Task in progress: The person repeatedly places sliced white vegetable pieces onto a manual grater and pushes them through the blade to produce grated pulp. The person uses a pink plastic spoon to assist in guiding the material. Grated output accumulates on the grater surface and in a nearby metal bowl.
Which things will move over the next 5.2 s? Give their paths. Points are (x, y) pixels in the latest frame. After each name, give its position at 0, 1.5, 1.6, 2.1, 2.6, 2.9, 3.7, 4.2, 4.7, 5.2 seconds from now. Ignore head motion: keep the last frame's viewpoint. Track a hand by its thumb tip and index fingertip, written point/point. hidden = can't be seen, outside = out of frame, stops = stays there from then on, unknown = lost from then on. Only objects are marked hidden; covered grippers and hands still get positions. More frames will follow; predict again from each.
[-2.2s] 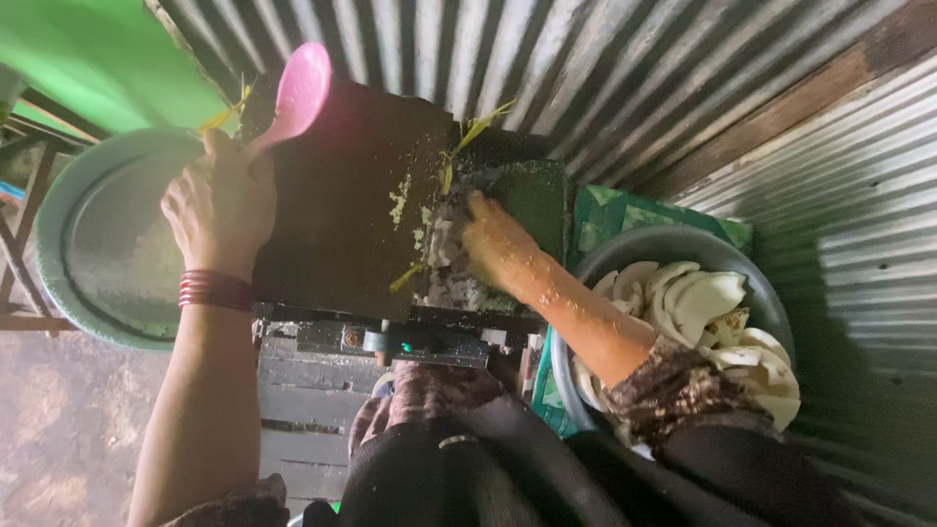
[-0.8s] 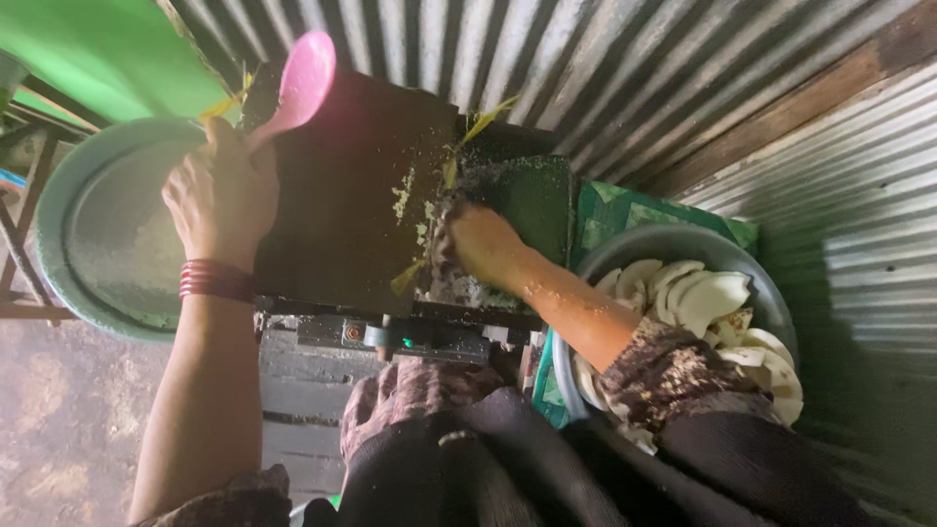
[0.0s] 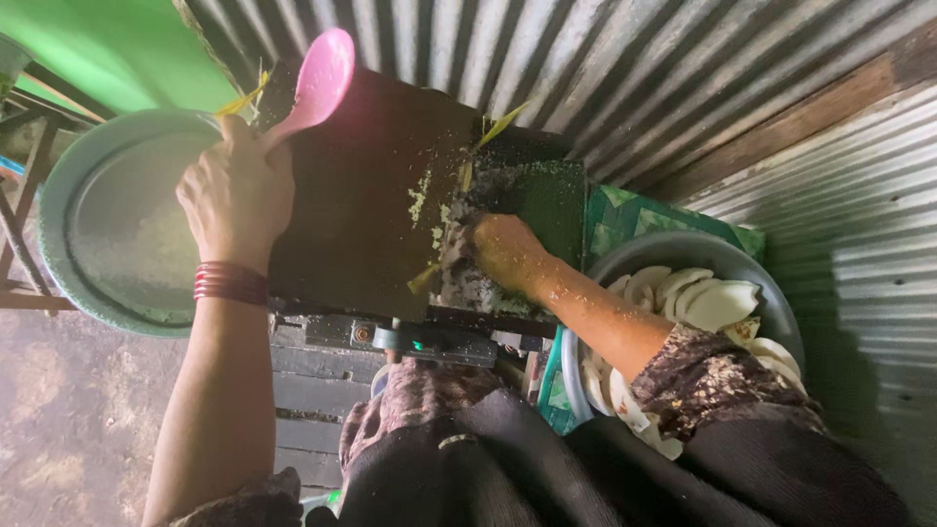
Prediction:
pink plastic spoon: (316, 91) (293, 76) (286, 75) (295, 73) (297, 70) (293, 77) (294, 85) (301, 94) stops
white vegetable slice: (722, 303) (722, 303) (722, 303) (701, 301) (701, 302) (725, 295) (488, 233) (461, 224) (460, 219) (461, 215)
left hand: (279, 137)/(239, 138) (286, 126)/(263, 121) (284, 128)/(267, 122) (290, 127)/(282, 118) (286, 123)/(288, 111) (274, 122)/(271, 118) (255, 127)/(212, 126) (264, 134)/(220, 134) (262, 136)/(217, 133) (269, 136)/(211, 123)
right hand: (473, 254)/(474, 248) (565, 248)/(559, 239) (652, 273)/(650, 262) (714, 315)/(703, 274) (712, 309)/(708, 275) (737, 306)/(729, 287) (506, 254)/(461, 241) (474, 243)/(473, 196) (490, 238)/(479, 215) (483, 234)/(480, 219)

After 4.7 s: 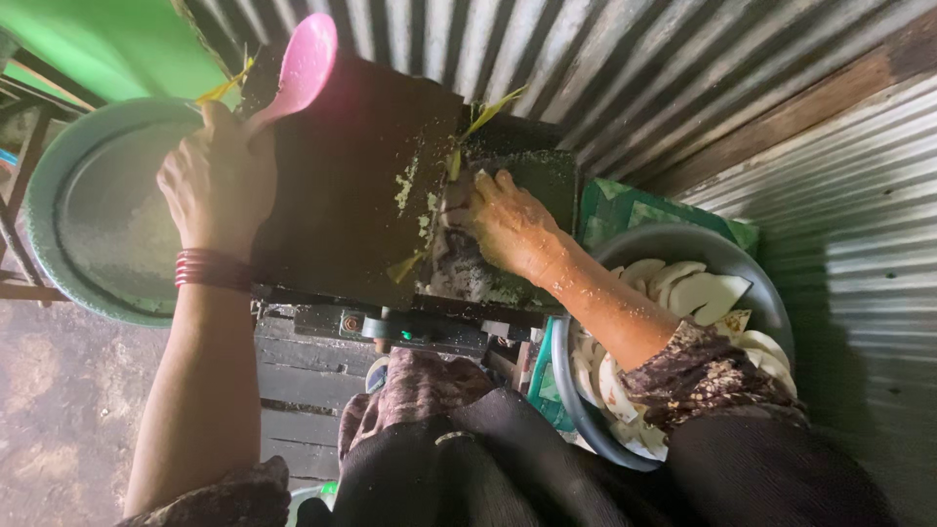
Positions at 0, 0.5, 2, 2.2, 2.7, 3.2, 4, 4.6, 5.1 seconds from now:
white vegetable slice: (463, 209) (465, 207) (461, 247) (458, 247) (453, 249) (460, 236) stops
right hand: (492, 230)/(481, 206) (485, 226)/(482, 210) (469, 272)/(476, 253) (482, 271)/(484, 257) (464, 269)/(464, 256) (461, 255)/(466, 248) (465, 256)/(469, 242) (468, 258)/(488, 238) (463, 256)/(473, 236)

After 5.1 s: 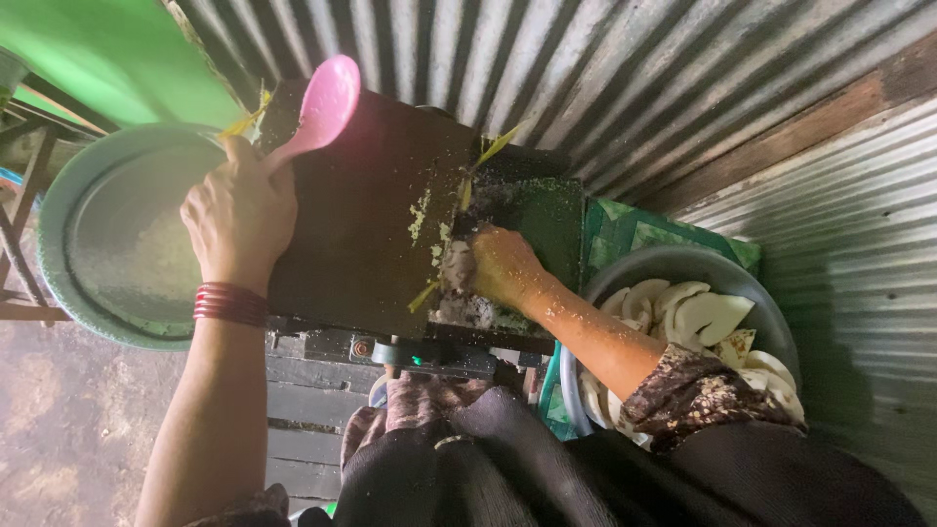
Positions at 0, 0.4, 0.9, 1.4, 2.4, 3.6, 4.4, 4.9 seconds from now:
right hand: (466, 278)/(475, 259) (458, 280)/(470, 258) (459, 270)/(468, 239) (496, 281)/(492, 271) (477, 282)/(473, 273) (476, 282)/(476, 278) (479, 282)/(467, 275) (465, 285)/(471, 276)

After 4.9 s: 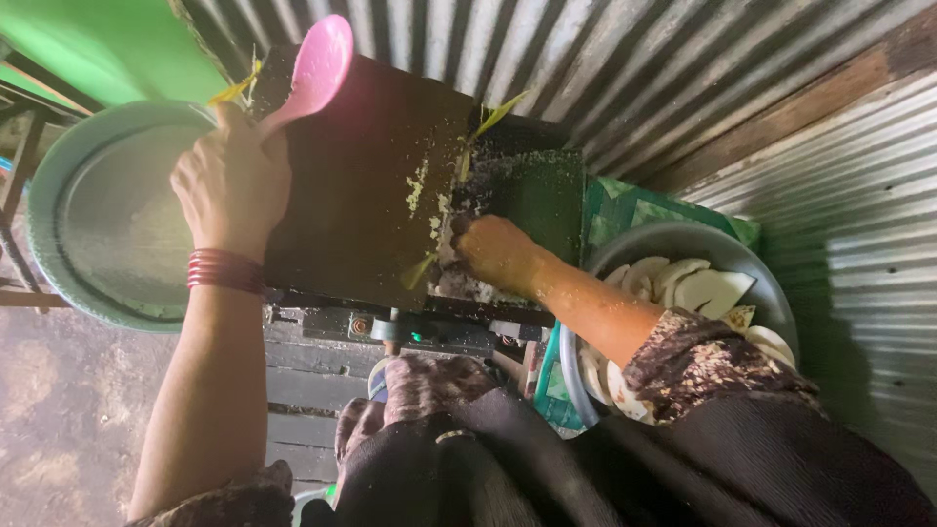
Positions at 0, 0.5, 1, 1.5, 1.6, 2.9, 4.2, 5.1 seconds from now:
pink plastic spoon: (315, 81) (316, 70) (282, 69) (313, 76) (320, 75) (309, 88) (316, 95) (312, 96)
pointed white vegetable slice: (717, 290) (717, 290) (690, 297) (695, 290) (698, 290) (484, 227) (474, 235) (474, 238)
left hand: (276, 126)/(222, 114) (276, 120)/(229, 117) (251, 128)/(237, 112) (278, 120)/(228, 104) (281, 117)/(235, 102) (273, 128)/(228, 124) (279, 140)/(227, 127) (278, 138)/(231, 138)
right hand: (463, 266)/(469, 257) (464, 238)/(464, 238) (700, 296)/(706, 264) (707, 298)/(711, 259) (707, 300)/(714, 262) (526, 226)/(484, 185) (484, 259)/(482, 220) (480, 268)/(488, 208)

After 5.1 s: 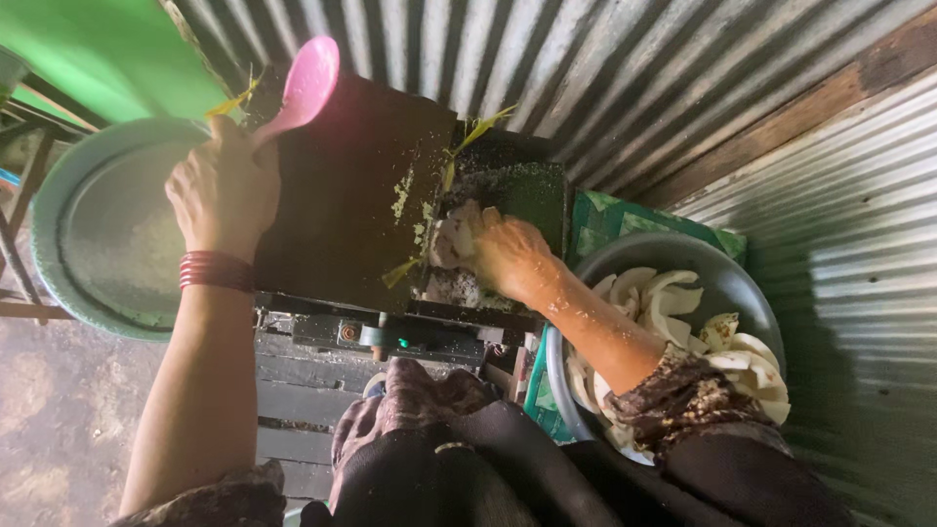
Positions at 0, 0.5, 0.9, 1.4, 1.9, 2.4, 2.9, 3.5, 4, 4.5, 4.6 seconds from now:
right hand: (467, 266)/(475, 208) (474, 262)/(473, 237) (468, 264)/(471, 248) (464, 275)/(468, 254) (457, 274)/(459, 269) (466, 267)/(471, 252) (492, 260)/(487, 248) (474, 263)/(472, 248) (486, 244)/(483, 226) (475, 257)/(470, 259) (469, 262)/(462, 268)

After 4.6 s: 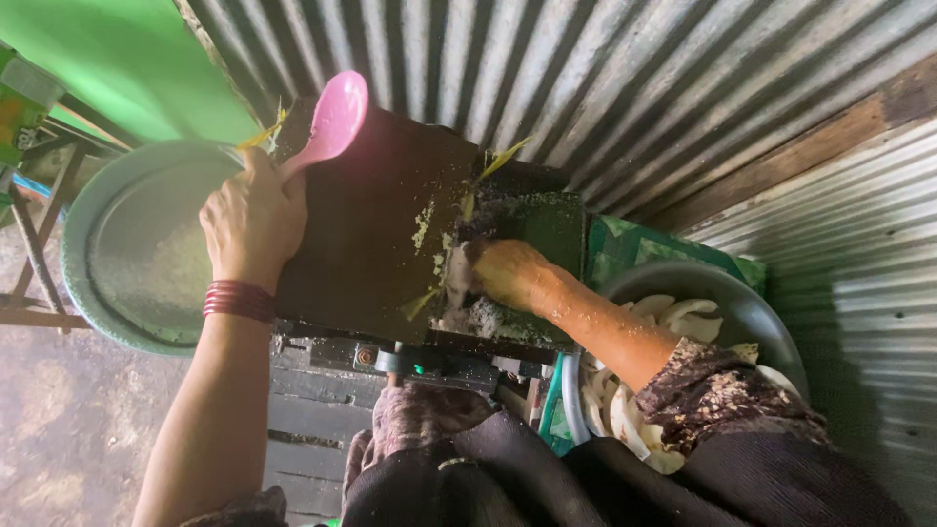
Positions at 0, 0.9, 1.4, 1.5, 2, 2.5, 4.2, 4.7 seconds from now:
pink plastic spoon: (332, 129) (326, 127) (328, 124) (329, 124) (325, 123) (327, 120) (284, 104) (311, 104)
left hand: (298, 169)/(252, 160) (293, 169)/(262, 169) (295, 164)/(265, 169) (296, 166)/(265, 168) (290, 167)/(258, 168) (293, 165)/(259, 166) (268, 150)/(236, 154) (277, 153)/(248, 137)
right hand: (476, 286)/(468, 292) (463, 291)/(471, 275) (464, 288)/(471, 280) (464, 286)/(472, 280) (469, 289)/(473, 288) (468, 296)/(460, 297) (659, 338)/(664, 327) (656, 328)/(665, 314)

